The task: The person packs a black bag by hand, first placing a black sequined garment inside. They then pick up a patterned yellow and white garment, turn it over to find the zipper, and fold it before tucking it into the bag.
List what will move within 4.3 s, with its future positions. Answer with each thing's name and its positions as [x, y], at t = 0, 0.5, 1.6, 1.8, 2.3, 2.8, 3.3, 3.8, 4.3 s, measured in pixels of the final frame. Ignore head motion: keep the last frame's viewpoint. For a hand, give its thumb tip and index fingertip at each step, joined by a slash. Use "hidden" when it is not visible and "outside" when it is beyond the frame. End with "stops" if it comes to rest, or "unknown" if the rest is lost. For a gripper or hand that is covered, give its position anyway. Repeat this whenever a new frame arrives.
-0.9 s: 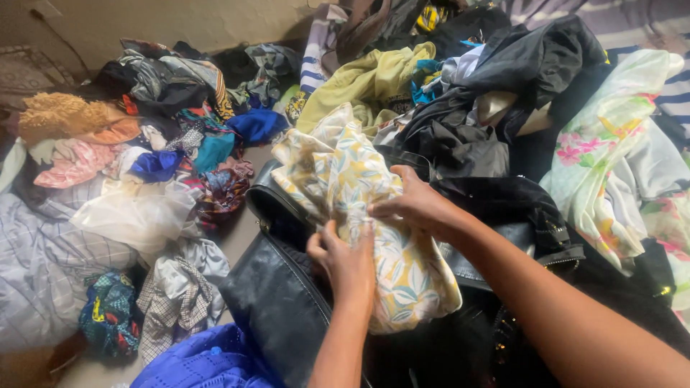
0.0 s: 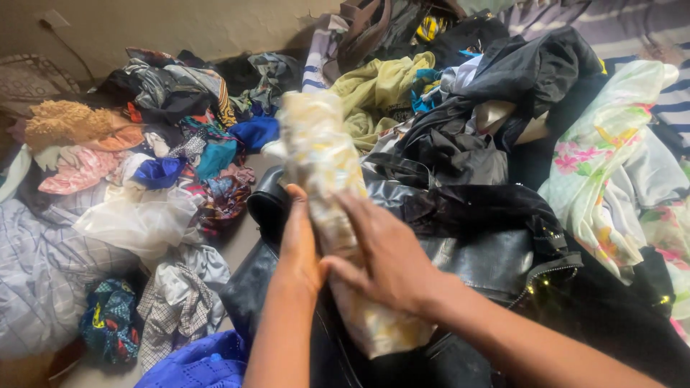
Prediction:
yellow and white patterned garment: [345, 226] [368, 258] [357, 208] [365, 210] [360, 207] [392, 180] [359, 212] [315, 256] [357, 301]
black leather bag: [415, 296] [415, 296] [415, 296] [415, 296] [415, 296] [368, 304] [361, 314] [368, 269] [345, 258]
left hand: [290, 186]/[332, 187] [354, 204]/[382, 196] [344, 180]/[313, 156] [360, 183]/[303, 149] [349, 189]/[340, 171] [310, 254]/[290, 240] [315, 213]/[323, 230] [299, 182]/[314, 191] [305, 177]/[327, 184]
right hand: [337, 253]/[346, 183] [367, 199]/[345, 161] [366, 199]/[375, 132] [382, 185]/[371, 152] [373, 189]/[354, 170] [399, 177]/[395, 160] [368, 227]/[374, 176] [358, 287]/[333, 240] [374, 294]/[374, 294]

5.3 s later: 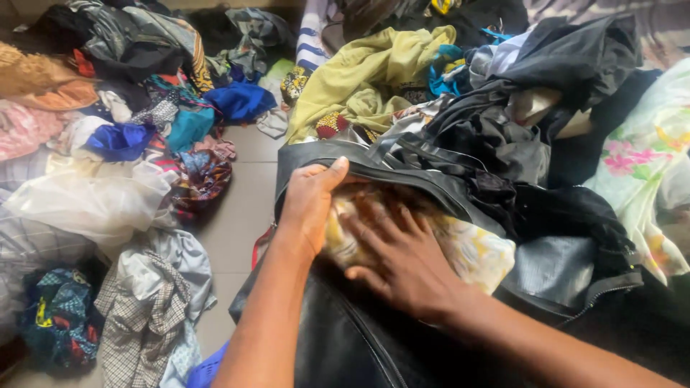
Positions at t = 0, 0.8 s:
yellow and white patterned garment: [420, 239] [444, 242]
black leather bag: [415, 302] [399, 280]
left hand: [346, 160]/[354, 177] [386, 178]/[396, 209]
right hand: [350, 272]/[348, 215] [367, 263]/[354, 233]

